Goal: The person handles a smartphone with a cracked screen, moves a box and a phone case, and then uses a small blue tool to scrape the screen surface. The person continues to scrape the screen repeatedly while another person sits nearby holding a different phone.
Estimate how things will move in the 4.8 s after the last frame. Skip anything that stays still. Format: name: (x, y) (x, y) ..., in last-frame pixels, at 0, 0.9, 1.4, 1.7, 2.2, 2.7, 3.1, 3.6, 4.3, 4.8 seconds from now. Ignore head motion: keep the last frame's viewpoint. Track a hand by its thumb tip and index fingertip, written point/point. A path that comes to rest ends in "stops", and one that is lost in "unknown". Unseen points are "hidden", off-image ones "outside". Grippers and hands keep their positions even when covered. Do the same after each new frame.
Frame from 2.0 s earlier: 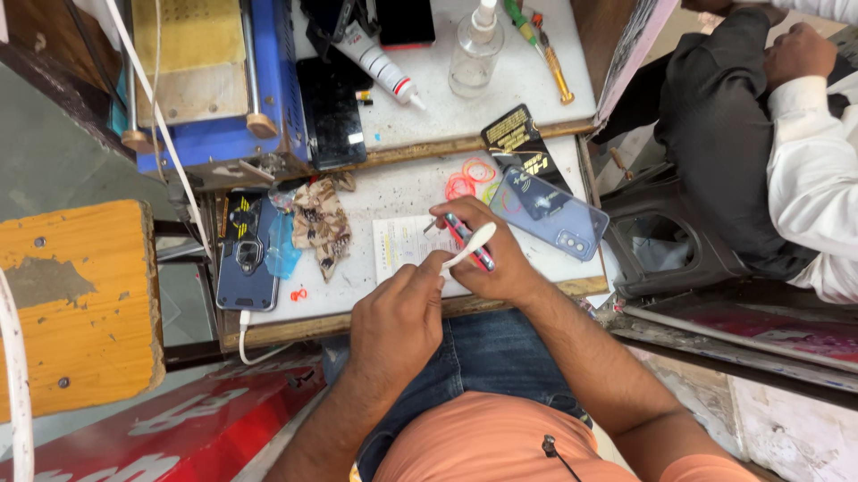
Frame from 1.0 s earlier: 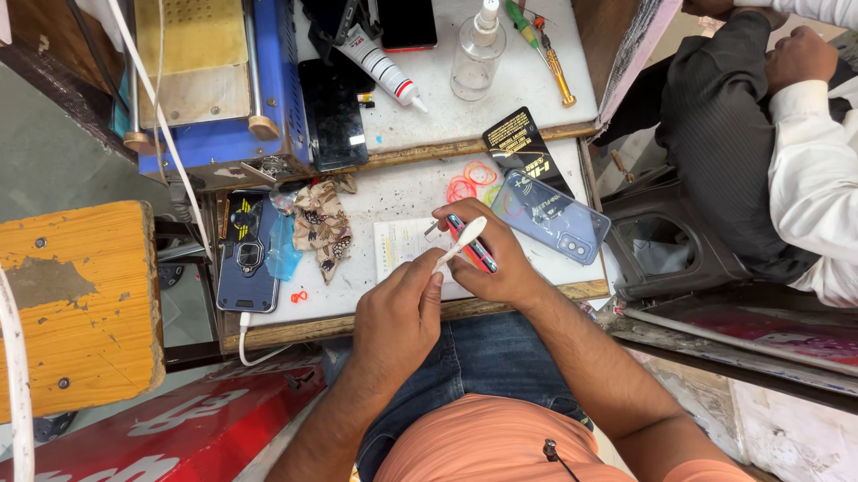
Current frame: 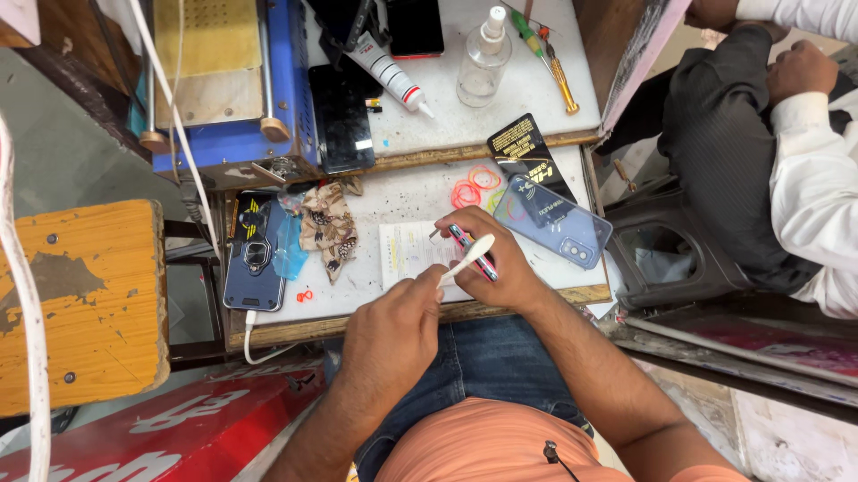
white toothbrush: (449, 274) (483, 262) (495, 252) (486, 224) (491, 220) (422, 197) (417, 200) (411, 204) stops
smartphone wrapped in rubber bands: (475, 253) (499, 244) (510, 241) (504, 228) (505, 227) (513, 226) (512, 235) (510, 236) (509, 238) (494, 251)
large black phone: (342, 20) (342, 20) (342, 20) (342, 20) (342, 20) (342, 20) (342, 20) outside outside outside
left hand: (438, 295)/(441, 268) (466, 282)/(466, 257) (482, 274)/(484, 250) (469, 257)/(471, 233) (474, 254)/(476, 231) (416, 226)/(418, 206) (420, 130)/(390, 75) (428, 56)/outside (500, 90)/(489, 29) (418, 69)/(398, 52)
right hand: (460, 268)/(442, 222) (486, 265)/(471, 222) (495, 256)/(478, 212) (491, 251)/(476, 206) (489, 248)/(473, 201) (492, 244)/(481, 202) (492, 250)/(479, 209) (494, 250)/(479, 209) (493, 249)/(479, 209) (486, 260)/(465, 222)

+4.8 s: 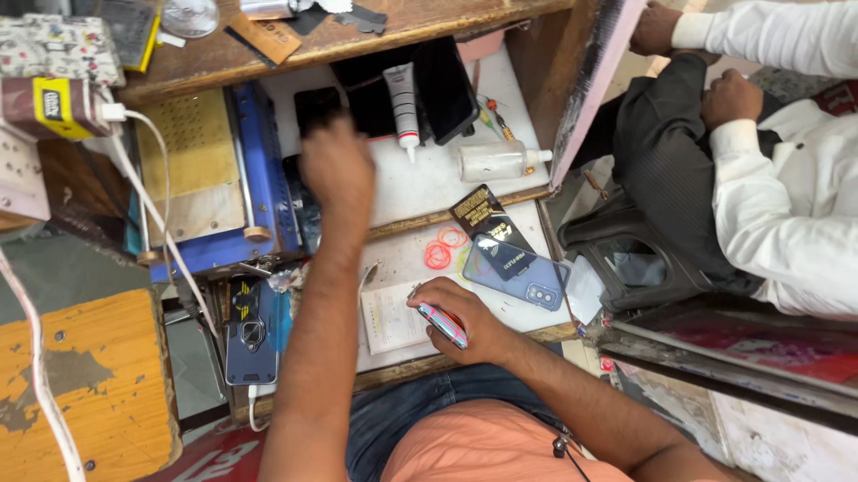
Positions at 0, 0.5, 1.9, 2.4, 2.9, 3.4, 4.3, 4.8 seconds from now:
smartphone wrapped in rubber bands: (442, 324) (443, 332) (428, 344) (431, 346) (419, 348) (446, 317) (454, 336) (455, 362)
translucent blue phone case: (516, 273) (516, 273) (516, 273) (516, 273) (495, 133) (491, 114) stops
left hand: (364, 145)/(343, 129) (326, 91)/(292, 61) (352, 166)/(315, 127) (476, 237)/(471, 235) (463, 141)/(451, 135) (395, 290)/(388, 263) (417, 341)/(412, 323) (417, 338)/(418, 324)
right hand: (437, 329)/(413, 302) (437, 332)/(412, 305) (427, 337)/(400, 311) (427, 344)/(402, 319) (428, 346)/(398, 321) (449, 325)/(431, 295) (499, 324)/(497, 296) (501, 357)/(473, 340)

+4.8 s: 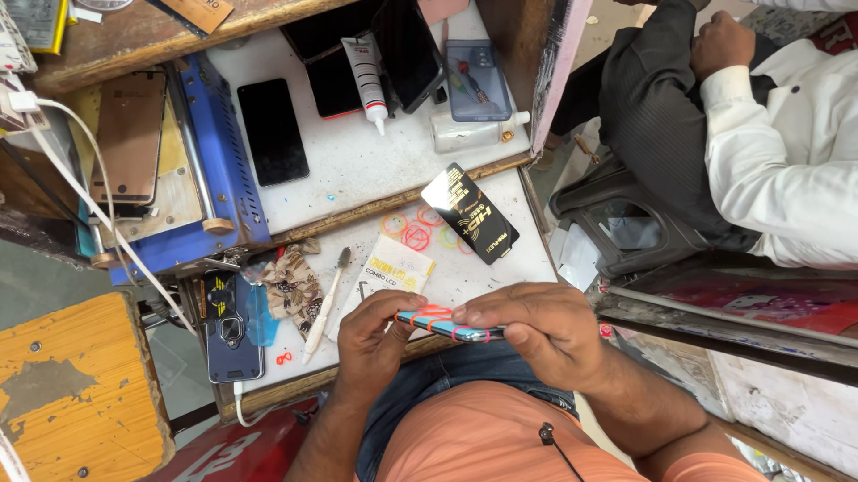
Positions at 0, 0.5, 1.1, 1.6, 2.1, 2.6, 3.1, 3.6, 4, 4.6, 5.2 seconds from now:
smartphone wrapped in rubber bands: (450, 324) (464, 390) (663, 208) (696, 193) (735, 166) (717, 19) stops
white LCD box: (387, 281) (387, 281) (388, 282) (333, 151) (334, 165) stops
cracked phone screen with copper back: (129, 138) (129, 138) (129, 138) (129, 138) (129, 138) (136, 124) (156, 157) (99, 145) (133, 140) (132, 163) (132, 163)
left hand: (416, 318)/(416, 302) (406, 381)/(399, 355) (386, 326)/(367, 292) (357, 196)/(341, 195) (215, 204)/(194, 175) (171, 144)/(115, 129) (191, 173)/(111, 148) (138, 157)/(67, 147) (168, 162)/(110, 150) (205, 61)/(178, 46) outside
right hand: (503, 326)/(473, 312) (514, 429)/(495, 378) (713, 229)/(698, 219) (734, 224)/(717, 211) (761, 197)/(745, 174) (592, 225)/(590, 221) (274, 249)/(254, 226) (158, 159)/(159, 142) (191, 219)/(195, 206) (441, 297)/(435, 290) (439, 295)/(433, 289)

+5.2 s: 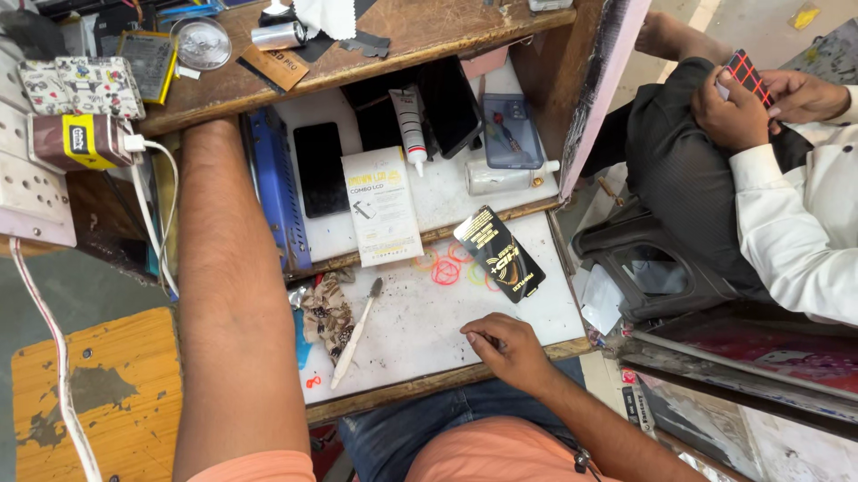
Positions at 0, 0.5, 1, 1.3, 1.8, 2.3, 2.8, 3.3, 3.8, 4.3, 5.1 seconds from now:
white toothbrush: (357, 333) (357, 333) (357, 333) (357, 333) (357, 333) (357, 333) (357, 333) (357, 333) (357, 333) (357, 333) (350, 311)
small round blue tin: hidden hidden hidden hidden (393, 290) (465, 368) (526, 280) (490, 331) (490, 320) (496, 305) (491, 318)
left hand: (241, 49)/(216, 39) (253, 51)/(230, 38) (276, 65)/(251, 51) (284, 66)/(261, 46) (381, 287)/(384, 279) (459, 375)/(455, 356) (459, 384)/(461, 379) (477, 357)/(467, 337) (459, 363)/(450, 343) (461, 360)/(457, 357) (357, 323)/(346, 308)
right hand: (471, 337)/(465, 330) (475, 334)/(469, 327) (479, 329)/(472, 323) (480, 328)/(472, 322) (480, 326)/(473, 321) (478, 363)/(439, 349) (538, 273)/(509, 280) (502, 319)/(479, 336) (500, 310)/(475, 326) (509, 300)/(474, 318) (490, 318)/(490, 325)

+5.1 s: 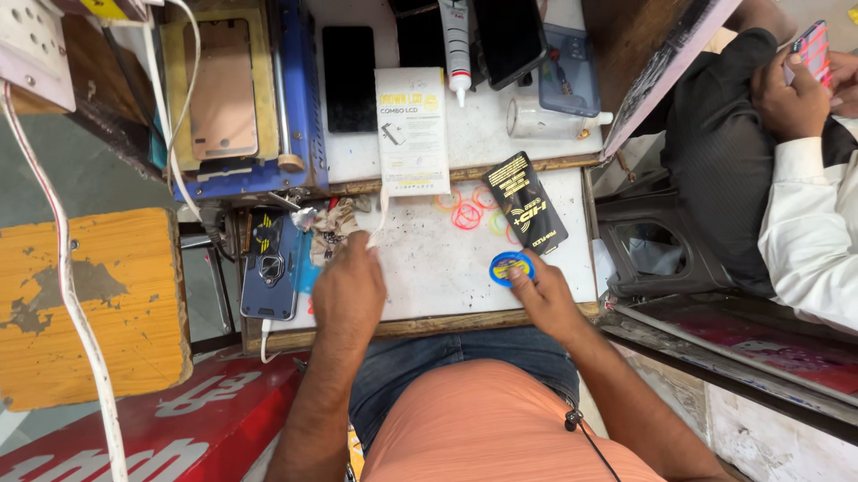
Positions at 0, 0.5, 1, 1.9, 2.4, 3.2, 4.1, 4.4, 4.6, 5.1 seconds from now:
white toothbrush: (371, 241) (569, 103) (588, 52) stops
clear spray bottle: (550, 120) (550, 120) (550, 120) (560, 99) stops
small round blue tin: (511, 269) (506, 272) (502, 276) (507, 274) (503, 275) (504, 275) (455, 287) (361, 258) (340, 251) (348, 247)
left hand: (378, 254)/(368, 237) (575, 119)/(572, 73) (501, 181)/(513, 146) (568, 130)/(536, 71) (511, 192)/(495, 154) (357, 284)/(335, 242) (446, 282)/(450, 263) (353, 249)/(364, 235) (331, 241)/(338, 229) (354, 233)/(341, 224)
right hand: (511, 268)/(508, 276) (505, 275)/(510, 282) (499, 279)/(504, 284) (503, 276)/(507, 280) (500, 278)/(506, 280) (503, 277)/(506, 279) (474, 303)/(476, 298) (492, 263)/(495, 263) (510, 244)/(511, 231) (477, 212)/(472, 199)

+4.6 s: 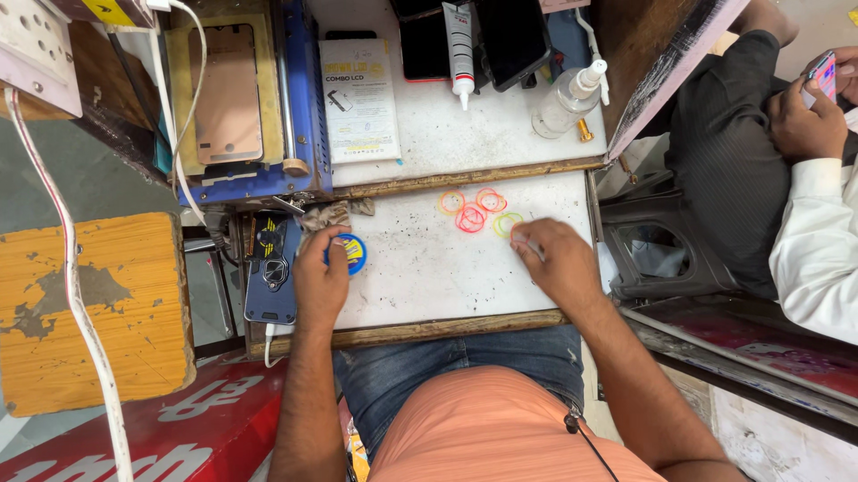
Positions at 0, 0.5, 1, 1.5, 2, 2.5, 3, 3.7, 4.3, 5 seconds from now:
small round blue tin: (346, 253) (354, 249) (346, 289) (378, 258) (367, 279) (358, 250) stops
brown patterned cloth: (326, 218) (332, 231) (414, 145) (350, 34) stops
small red tool: hidden (363, 225) (363, 225) (354, 217) (339, 220) stops
left hand: (337, 243)/(344, 231) (359, 235)/(347, 227) (352, 268)/(348, 247) (379, 240)/(363, 213) (363, 261)/(367, 246) (354, 247)/(349, 223) (362, 249)/(350, 222) (267, 110)/(231, 77) (262, 111)/(235, 77) (260, 91)/(234, 80)
right hand: (517, 246)/(518, 233) (484, 214)/(479, 200) (398, 179)/(408, 104) (438, 258)/(425, 232) (381, 233)/(378, 220) (509, 222)/(506, 195) (506, 227)/(499, 208) (477, 242)/(474, 214) (509, 263)/(500, 247) outside

